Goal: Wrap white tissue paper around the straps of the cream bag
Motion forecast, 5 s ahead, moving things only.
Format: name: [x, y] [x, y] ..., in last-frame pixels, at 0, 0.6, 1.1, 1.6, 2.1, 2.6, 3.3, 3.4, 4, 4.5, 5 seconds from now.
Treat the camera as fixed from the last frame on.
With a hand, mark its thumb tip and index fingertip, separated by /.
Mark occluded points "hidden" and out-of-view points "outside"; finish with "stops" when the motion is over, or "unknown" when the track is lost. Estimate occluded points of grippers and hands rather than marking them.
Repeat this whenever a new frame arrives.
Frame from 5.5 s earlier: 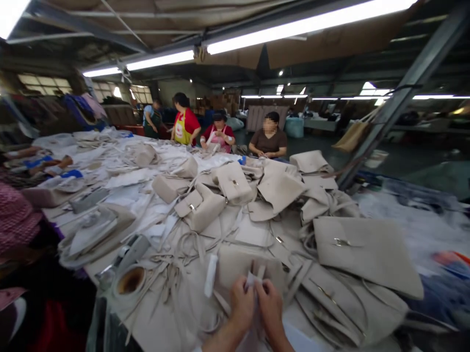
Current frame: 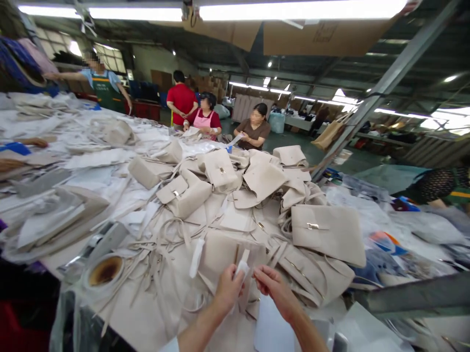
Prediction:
white tissue paper sheet: [242, 272] [242, 275] [241, 273] [242, 271] [240, 276] [235, 280] [234, 277] [233, 277] [231, 294] [229, 297] [237, 290]
left hand: [245, 270]/[242, 276] [246, 271]/[243, 278] [243, 267]/[240, 276] [244, 269]/[242, 278] [241, 264]/[241, 278] [238, 263]/[239, 278] [235, 269]/[221, 260] [234, 270]/[218, 260] [234, 271]/[219, 265] [233, 276]/[221, 267] [238, 276]/[221, 265]
right hand: [254, 268]/[255, 281] [246, 271]/[251, 284] [254, 267]/[255, 280] [246, 268]/[251, 282] [243, 275]/[245, 285] [237, 271]/[239, 280] [236, 275]/[232, 279] [235, 274]/[231, 273] [237, 273]/[231, 267] [237, 269]/[232, 258] [238, 273]/[234, 258]

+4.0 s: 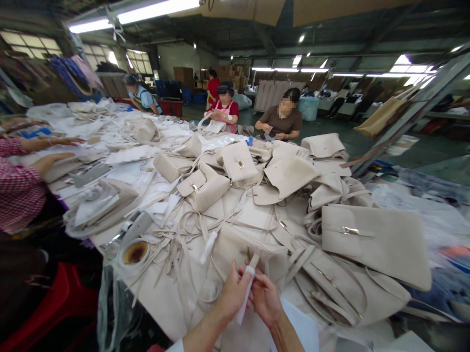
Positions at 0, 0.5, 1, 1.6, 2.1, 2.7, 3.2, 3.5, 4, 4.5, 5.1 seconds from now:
white tissue paper sheet: [245, 292] [244, 295] [252, 289] [249, 292] [252, 292] [248, 289] [250, 287] [250, 280] [253, 279] stops
left hand: [250, 270]/[235, 260] [249, 275]/[236, 262] [253, 276]/[237, 261] [251, 278]/[254, 282] [254, 289]/[260, 283] [249, 290]/[254, 284] [255, 293]/[254, 281] [255, 287]/[249, 277] [256, 291]/[246, 295] [252, 287]/[242, 297] [258, 291]/[250, 296]
right hand: [253, 273]/[246, 266] [252, 268]/[248, 256] [253, 274]/[250, 256] [256, 289]/[252, 271] [250, 286]/[257, 273] [250, 287]/[247, 279] [253, 279]/[247, 284] [248, 276]/[246, 277] [259, 283]/[257, 282] outside outside

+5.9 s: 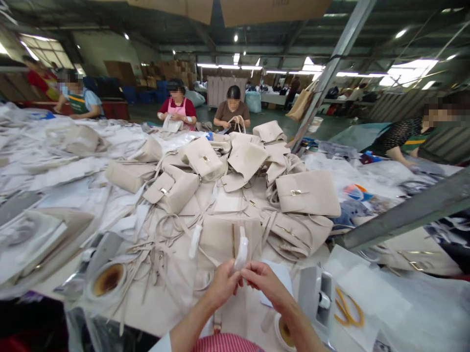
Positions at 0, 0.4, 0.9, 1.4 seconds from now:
left hand: [244, 272]/[242, 276] [241, 276]/[242, 275] [236, 267]/[241, 275] [230, 264]/[233, 258]
right hand: [241, 270]/[246, 281] [237, 268]/[243, 278] [238, 276]/[235, 271] [232, 269]/[233, 275]

